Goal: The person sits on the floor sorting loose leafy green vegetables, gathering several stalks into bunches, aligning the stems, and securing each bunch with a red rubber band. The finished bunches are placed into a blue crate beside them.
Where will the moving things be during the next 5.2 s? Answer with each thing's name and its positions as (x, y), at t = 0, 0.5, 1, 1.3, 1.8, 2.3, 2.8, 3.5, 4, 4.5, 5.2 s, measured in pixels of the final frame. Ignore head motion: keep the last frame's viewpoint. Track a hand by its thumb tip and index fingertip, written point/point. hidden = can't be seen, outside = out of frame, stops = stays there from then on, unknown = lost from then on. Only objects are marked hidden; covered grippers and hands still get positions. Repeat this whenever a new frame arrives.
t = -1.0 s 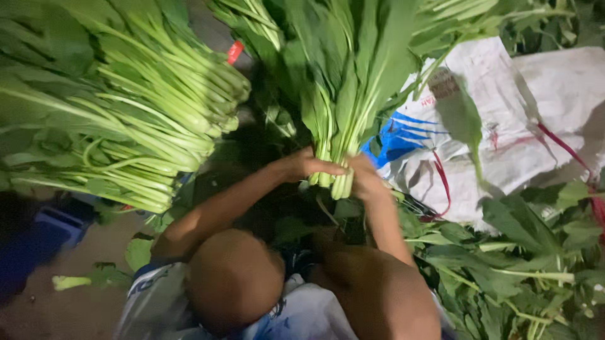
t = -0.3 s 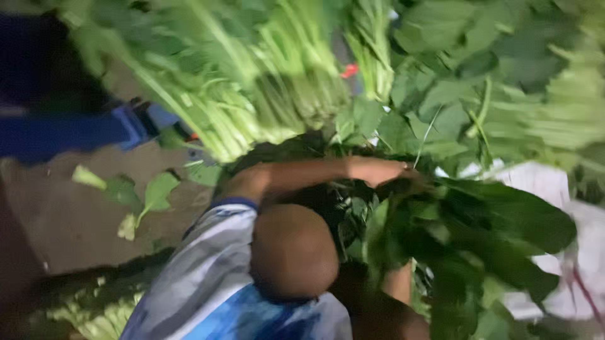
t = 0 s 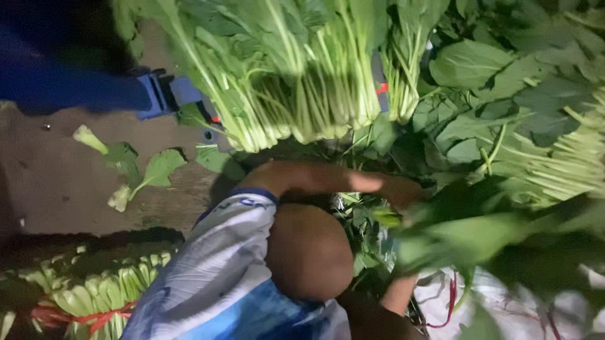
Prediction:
large bunch of leafy greens: (492, 236) (538, 134) (265, 19) (247, 52) (193, 54) stops
small bunch of leafy greens: (408, 52) (408, 52) (408, 52) (408, 52) (408, 52) (408, 52) (408, 52) (408, 52) (408, 52) (408, 52) (494, 107)
handful of loose leaf scraps: hidden hidden (354, 226) (354, 226) (354, 226) (354, 226) (354, 226) (351, 256) (367, 329) hidden hidden
thin white strip: hidden hidden hidden (337, 29) (337, 29) (323, 58) hidden hidden hidden hidden hidden
left hand: (421, 210)/(432, 204) (469, 184)/(446, 183) (257, 98)/(262, 84) (264, 121)/(262, 134) (236, 140)/(236, 146) (218, 155)/(220, 150) (265, 131)/(272, 132) (239, 117)/(244, 117) (235, 120)/(246, 113) (263, 129)/(268, 124) (322, 114)/(325, 113)
right hand: (420, 219)/(417, 207) (454, 206)/(470, 182) (250, 110)/(291, 59) (275, 136)/(312, 92) (312, 80)/(314, 52) (356, 69)/(361, 61) (437, 217)/(445, 210) (317, 272)/(347, 244) (351, 337)/(373, 322) (433, 285)/(448, 269) (426, 139)/(424, 136)

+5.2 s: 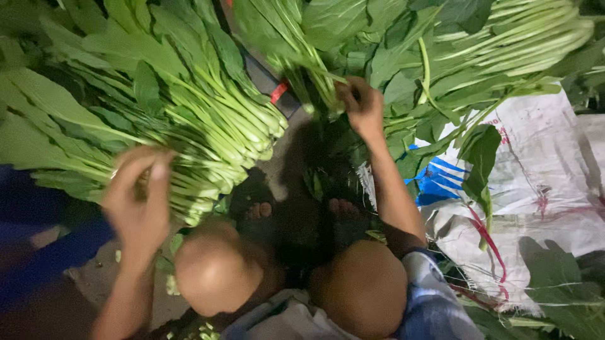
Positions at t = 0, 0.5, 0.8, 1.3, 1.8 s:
small bunch of leafy greens: (293, 47) (356, 65) (321, 79) (234, 103) (328, 129)
slender leafy green stalks: hidden (276, 60) (276, 60) (318, 73) (327, 123)
left hand: (173, 158)/(184, 152) (395, 105)/(397, 107) (352, 150)/(349, 127) (311, 132)/(301, 134) (350, 181)/(359, 162)
right hand: (340, 84)/(339, 81) (465, 138)/(472, 129) (419, 94)/(433, 73) (353, 121)/(347, 108) (569, 113)/(572, 112)

